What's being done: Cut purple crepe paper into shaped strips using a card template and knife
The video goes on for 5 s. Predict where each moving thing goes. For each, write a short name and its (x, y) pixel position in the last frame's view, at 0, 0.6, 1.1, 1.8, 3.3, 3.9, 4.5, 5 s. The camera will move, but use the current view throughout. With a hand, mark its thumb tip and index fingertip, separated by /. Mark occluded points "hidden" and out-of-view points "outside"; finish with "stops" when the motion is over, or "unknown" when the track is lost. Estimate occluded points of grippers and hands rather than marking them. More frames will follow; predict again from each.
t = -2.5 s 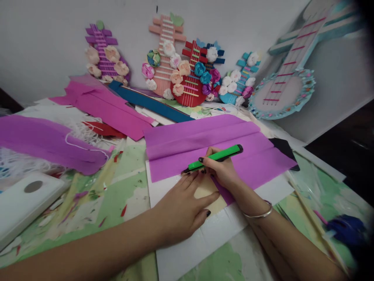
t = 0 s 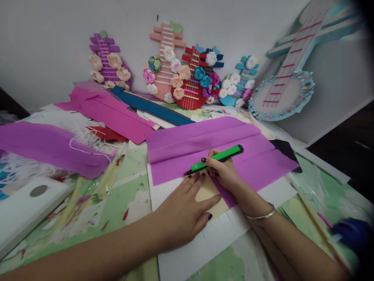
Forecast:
green utility knife: (217, 158) (218, 158) (219, 158) (220, 158) (226, 156) (228, 155) (231, 153) (232, 153)
right hand: (203, 159)/(212, 164) (204, 159)/(212, 163) (205, 159)/(214, 163) (206, 159)/(215, 163) (212, 157)/(221, 162) (215, 156)/(223, 160) (218, 155)/(227, 159) (219, 154)/(228, 159)

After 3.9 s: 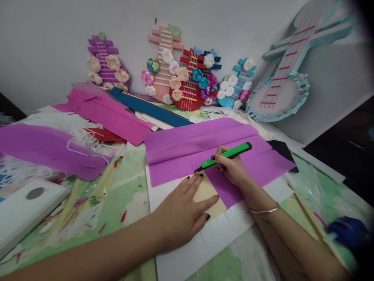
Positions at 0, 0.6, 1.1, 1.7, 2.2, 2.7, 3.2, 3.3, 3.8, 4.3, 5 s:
green utility knife: (226, 155) (228, 154) (229, 154) (233, 153) (233, 153) (238, 148) stops
beige card template: (198, 203) (198, 203) (198, 203) (198, 203) (198, 203) (198, 203) (194, 214) (195, 216) (197, 236) (181, 245) (171, 253)
left hand: (204, 214)/(220, 197) (203, 214)/(220, 197) (204, 214)/(219, 197) (203, 214)/(219, 197) (207, 214)/(219, 197) (201, 222)/(214, 200) (206, 224)/(202, 180) (208, 228)/(206, 183) outside/(219, 227) outside/(212, 233) (207, 206)/(211, 204)
right hand: (212, 157)/(221, 161) (215, 155)/(224, 160) (216, 155)/(225, 160) (219, 154)/(228, 159) (220, 153)/(229, 158) (231, 145)/(236, 149) (232, 143)/(236, 148) (232, 143)/(235, 148) (230, 144)/(235, 148) (232, 142)/(237, 148) (232, 142)/(236, 148)

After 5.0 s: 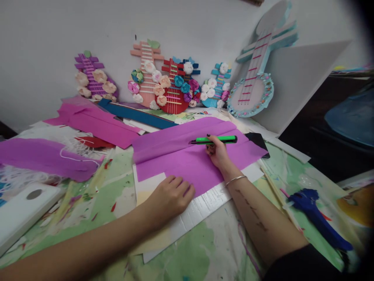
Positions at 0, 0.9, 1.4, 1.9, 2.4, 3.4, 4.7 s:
green utility knife: (214, 140) (214, 140) (214, 140) (214, 140) (215, 139) (216, 140) (226, 177)
left hand: (186, 191)/(191, 190) (193, 187)/(194, 190) (191, 187)/(194, 188) (187, 183)/(190, 185) (186, 183)/(189, 185) (184, 182)/(189, 183) (182, 176)/(184, 176)
right hand: (207, 137)/(212, 141) (207, 137)/(212, 142) (207, 137)/(212, 141) (208, 137)/(211, 141) (208, 137)/(211, 141) (209, 136)/(213, 141) (221, 185)/(215, 180)

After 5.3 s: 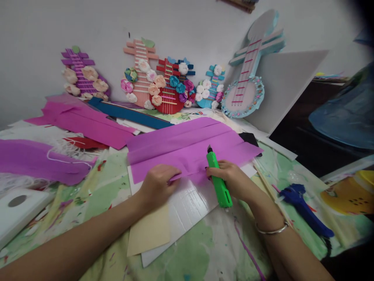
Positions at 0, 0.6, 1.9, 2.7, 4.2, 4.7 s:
green utility knife: (218, 179) (223, 175) (213, 181) (210, 182) (205, 174) (205, 175)
left hand: (180, 175)/(183, 175) (181, 178)/(185, 175) (175, 187)/(193, 182) (178, 191)/(192, 185) (185, 190)/(186, 172) (184, 182)/(184, 176)
right hand: (214, 177)/(209, 181) (213, 173)/(209, 174) (202, 190)/(199, 180) (207, 188)/(198, 183) (200, 184)/(193, 173) (202, 183)/(194, 173)

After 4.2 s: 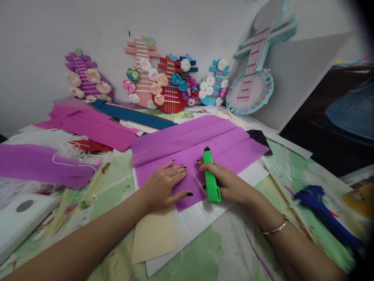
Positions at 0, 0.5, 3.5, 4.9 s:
left hand: (190, 193)/(191, 174) (189, 185)/(189, 178) (167, 174)/(171, 167) (168, 173)/(169, 157)

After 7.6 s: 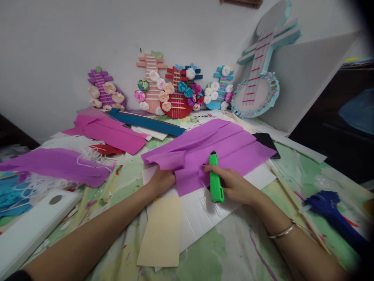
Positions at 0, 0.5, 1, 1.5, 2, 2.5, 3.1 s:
green utility knife: (216, 178) (216, 178) (218, 177) (219, 176) (226, 170) (218, 181) (224, 185)
small purple crepe paper cutout: hidden hidden hidden hidden (189, 170) (172, 158) (171, 160)
right hand: (211, 186)/(203, 174) (211, 186)/(203, 174) (217, 186)/(205, 173) (220, 184)/(207, 172) (220, 179)/(213, 164) (216, 189)/(206, 177) (226, 186)/(212, 184)

